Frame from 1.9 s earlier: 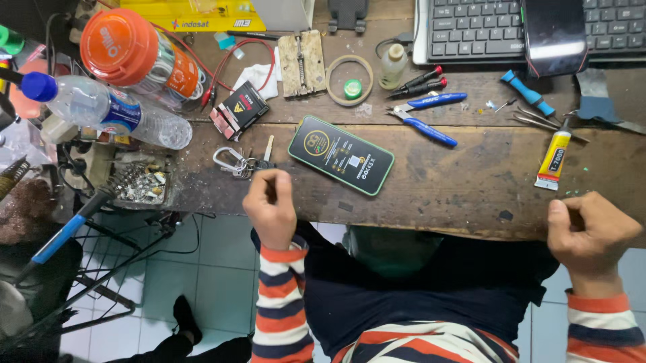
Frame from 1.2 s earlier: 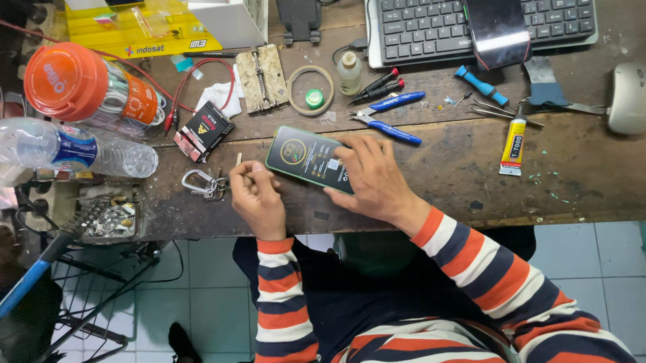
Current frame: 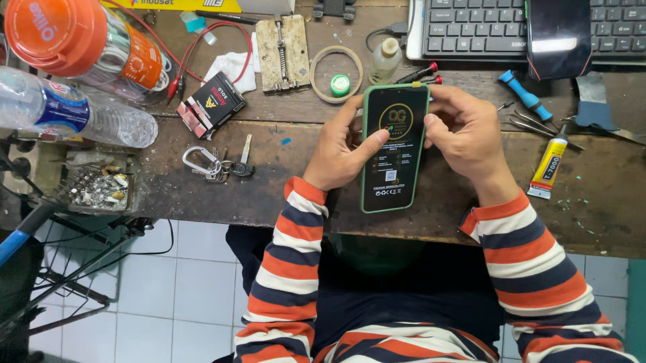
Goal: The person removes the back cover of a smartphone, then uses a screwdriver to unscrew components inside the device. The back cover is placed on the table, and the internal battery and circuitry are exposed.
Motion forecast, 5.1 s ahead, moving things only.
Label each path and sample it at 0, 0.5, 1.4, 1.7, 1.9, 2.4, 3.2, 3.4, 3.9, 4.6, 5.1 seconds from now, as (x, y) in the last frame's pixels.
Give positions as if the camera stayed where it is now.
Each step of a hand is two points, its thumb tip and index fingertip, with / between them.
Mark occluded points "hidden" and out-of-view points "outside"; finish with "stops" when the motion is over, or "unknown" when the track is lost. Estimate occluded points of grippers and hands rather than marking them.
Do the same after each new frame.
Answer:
dark blue smartphone with printed screen film: (393, 147) (390, 156) (390, 121) (387, 134) (388, 143) (384, 154) (394, 161) (393, 155) (390, 161) (401, 148) (404, 145)
green phone case: (393, 147) (389, 156) (388, 122) (385, 132) (385, 141) (380, 150) (391, 153) (391, 147) (386, 152) (382, 141) (386, 142)
left hand: (387, 133)/(384, 97) (385, 139)/(388, 108) (401, 153)/(366, 83) (393, 171)/(371, 99) (393, 181)/(377, 107) (388, 187)/(377, 120) (401, 193)/(389, 126) (399, 188)/(387, 120) (393, 192)/(386, 128) (421, 177)/(422, 108) (435, 178)/(433, 105)
right hand: (425, 115)/(416, 94) (433, 111)/(426, 95) (435, 106)/(440, 88) (450, 107)/(440, 97) (428, 122)/(425, 98) (422, 130)/(413, 106) (425, 133)/(422, 121) (425, 126)/(419, 117) (420, 135)/(410, 122) (436, 119)/(430, 104) (442, 116)/(433, 101)

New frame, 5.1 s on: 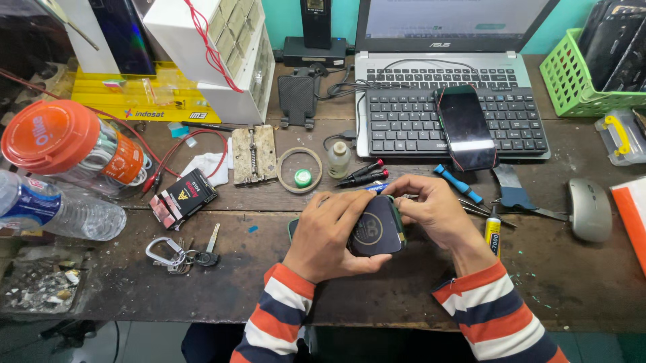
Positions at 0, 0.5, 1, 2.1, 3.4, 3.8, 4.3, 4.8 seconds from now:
dark blue smartphone with printed screen film: (361, 228) (265, 214) (285, 221) (299, 230) (339, 193) (332, 191) (349, 215) (370, 221)
green phone case: (346, 226) (357, 236) (346, 257) stops
small metal SIM ejector pin: (441, 191) (441, 191) (441, 191) (439, 193) hidden hidden (397, 155) (399, 184)
left hand: (389, 256)/(378, 193) (213, 194)/(268, 153) (237, 186)/(304, 161) (260, 190)/(298, 156) (318, 224)/(297, 161) (346, 220)/(279, 124) (370, 216)/(313, 149) (393, 226)/(357, 146)
right hand: (392, 202)/(384, 190) (401, 207)/(392, 197) (384, 237)/(384, 233) (450, 194)/(451, 190) (389, 228)/(372, 229) (385, 218)/(369, 218) (409, 155)/(408, 149) (399, 189)/(405, 179)

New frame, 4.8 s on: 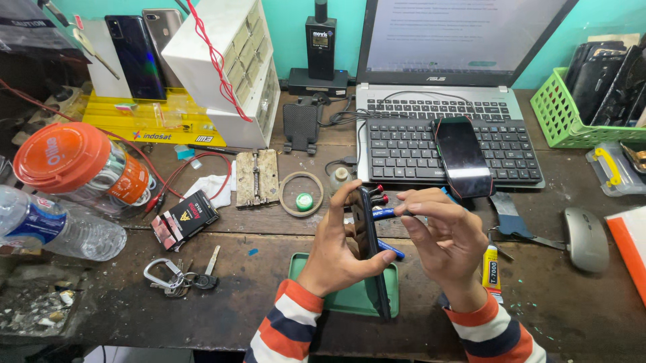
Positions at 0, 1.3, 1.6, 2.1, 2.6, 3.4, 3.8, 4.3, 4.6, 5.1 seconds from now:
dark blue smartphone with printed screen film: (371, 248) (373, 249) (372, 248) (370, 244) (370, 243) (367, 243) (357, 241) (348, 241) (369, 215) (365, 215)
small metal SIM ejector pin: (400, 212) (388, 218) (385, 222) (386, 224) (388, 220) (427, 206) (410, 217) hidden hidden hidden
left hand: (395, 254)/(359, 174) (398, 254)/(364, 180) (396, 251)/(364, 180) (391, 243)/(358, 177) (392, 246)/(359, 178) (389, 243)/(354, 174) (367, 238)/(341, 170) (337, 245)/(316, 174) (322, 205)/(322, 176) (329, 196)/(330, 192)
right hand: (401, 217)/(406, 207) (386, 222)/(395, 221) (386, 222)/(391, 226) (390, 219)/(389, 231) (389, 219)/(391, 225) (420, 208)/(433, 211) (416, 218)/(411, 212) (412, 225)/(345, 242) (427, 224)/(365, 191) (424, 224)/(362, 197)

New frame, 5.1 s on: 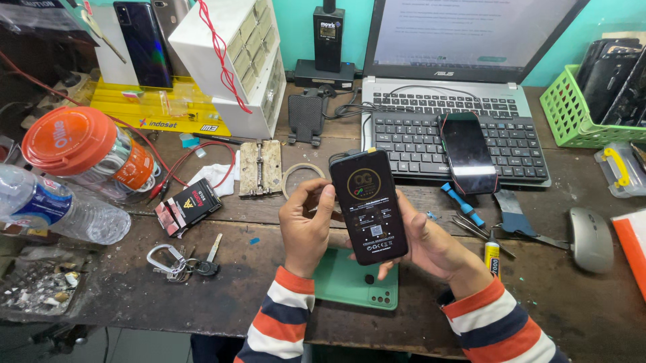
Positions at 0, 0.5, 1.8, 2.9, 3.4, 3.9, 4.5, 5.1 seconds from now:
dark blue smartphone with printed screen film: (368, 207) (366, 209) (369, 207) (377, 207) (388, 202) (389, 198) (411, 185) (420, 179)
green phone case: (348, 279) (348, 279) (348, 279) (348, 279) (348, 279) (348, 279) (348, 279) (305, 247)
SIM tray with pink card: hidden hidden hidden (336, 192) (323, 219) (338, 274) (334, 271) (295, 242)
left hand: (332, 187)/(333, 183) (326, 189)/(330, 190) (332, 186)/(333, 187) (330, 188)/(331, 191) (314, 216)/(320, 224) (339, 270)/(333, 271) (340, 321)/(327, 260) (300, 276)/(285, 238)
right hand: (427, 215)/(365, 189) (414, 241)/(365, 187) (405, 231)/(366, 187) (412, 221)/(371, 186) (431, 220)/(382, 180) (431, 220)/(383, 179) (454, 206)/(404, 161) (468, 200)/(418, 152)

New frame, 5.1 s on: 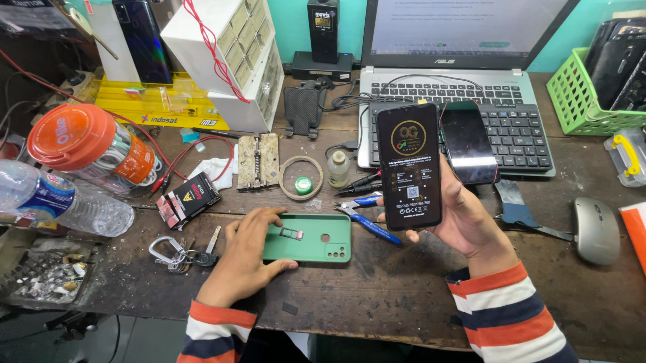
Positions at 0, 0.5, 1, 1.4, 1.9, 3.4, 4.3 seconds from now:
dark blue smartphone with printed screen film: (410, 167) (404, 171) (396, 176) (371, 196) (369, 187) (322, 208) (338, 212)
left hand: (297, 266)/(281, 229) (300, 264)/(271, 206) (379, 228)/(364, 208) (324, 221)/(323, 200) (314, 177)/(280, 144) (350, 208)/(286, 178) (367, 216)/(311, 180)
right hand: (454, 187)/(409, 141) (448, 190)/(403, 147) (436, 207)/(391, 150) (456, 163)/(398, 176) (427, 190)/(379, 180) (371, 240)/(361, 235) (370, 233)/(366, 231)

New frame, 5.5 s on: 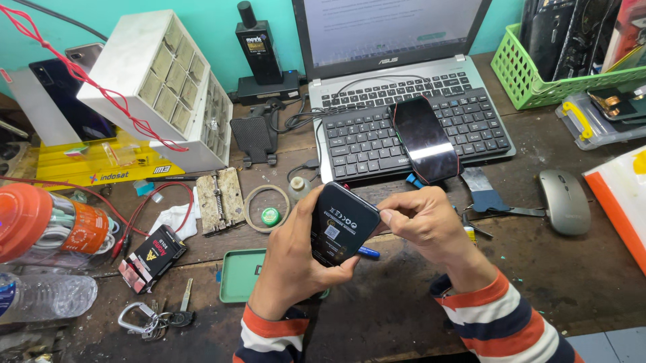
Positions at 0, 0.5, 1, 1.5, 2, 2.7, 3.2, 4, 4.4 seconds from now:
dark blue smartphone with printed screen film: (341, 227) (357, 251) (359, 266) (332, 236) (319, 207) (278, 227) (293, 231) (310, 238) (313, 239)
left hand: (355, 257)/(326, 188) (364, 275)/(358, 210) (362, 293)/(381, 227) (358, 249)/(354, 206) (288, 245)/(228, 190) (282, 221)/(211, 194) (315, 231)/(243, 183) (317, 234)/(277, 182) (323, 237)/(286, 183)
right hand: (382, 216)/(370, 220) (384, 223)/(366, 217) (402, 237)/(392, 242) (374, 237)/(370, 238) (356, 252)/(357, 228) (347, 260)/(331, 247) (344, 263)/(335, 257) (342, 258)/(337, 258) (344, 253)/(340, 257)

